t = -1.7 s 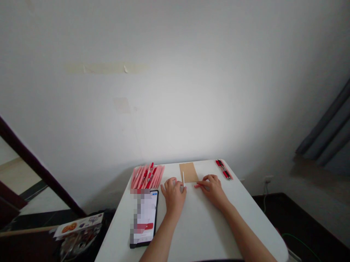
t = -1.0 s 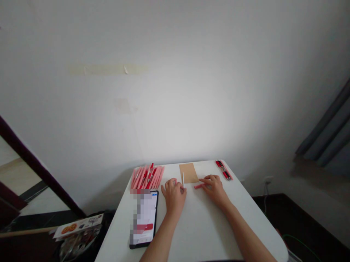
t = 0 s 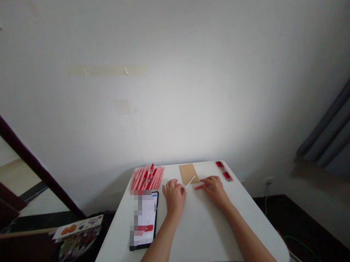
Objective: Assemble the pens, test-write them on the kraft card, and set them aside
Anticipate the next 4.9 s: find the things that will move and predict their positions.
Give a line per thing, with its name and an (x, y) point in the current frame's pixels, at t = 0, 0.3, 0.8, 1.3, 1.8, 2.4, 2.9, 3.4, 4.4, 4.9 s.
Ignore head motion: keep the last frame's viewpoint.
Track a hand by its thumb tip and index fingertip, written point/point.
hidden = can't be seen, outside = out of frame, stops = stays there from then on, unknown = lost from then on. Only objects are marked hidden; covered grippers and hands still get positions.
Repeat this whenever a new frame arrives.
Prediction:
white pen refill: (189, 183) (191, 183) (194, 186) (193, 186) (195, 184) (197, 182) (196, 182) (196, 182) (193, 185) (193, 186)

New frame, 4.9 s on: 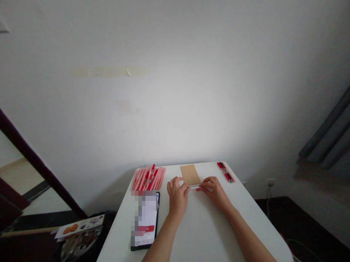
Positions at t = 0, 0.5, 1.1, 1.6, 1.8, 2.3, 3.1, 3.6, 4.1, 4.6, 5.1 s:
pink pen front barrel: hidden hidden hidden (180, 185) (178, 186) (180, 183) (184, 183) (185, 184) (187, 185) (190, 187) (189, 186)
left hand: (186, 188)/(189, 188) (186, 188)/(189, 188) (182, 186)/(184, 183) (179, 187)/(180, 183) (177, 186)/(177, 184) (178, 185)/(178, 185) (181, 185)/(182, 183) (183, 185)/(184, 184) (184, 186)/(186, 184) (186, 188)/(190, 187) (187, 187)/(188, 186)
right hand: (200, 187)/(198, 187) (200, 188)/(198, 187) (204, 184)/(202, 184) (205, 184)/(203, 183) (205, 184)/(203, 183) (205, 183)/(203, 183) (205, 183)/(203, 183) (204, 184)/(202, 183) (203, 185)/(200, 185) (198, 188)/(197, 187) (203, 185)/(201, 184)

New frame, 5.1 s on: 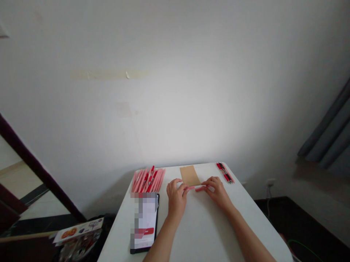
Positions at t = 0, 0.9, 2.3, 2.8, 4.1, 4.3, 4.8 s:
pink pen rear barrel: (200, 190) (200, 190) (205, 182) (201, 184) (198, 186) stops
right hand: (203, 186)/(201, 185) (205, 186)/(202, 178) (207, 182)/(205, 181) (203, 184)/(201, 184) (201, 187)/(199, 186) stops

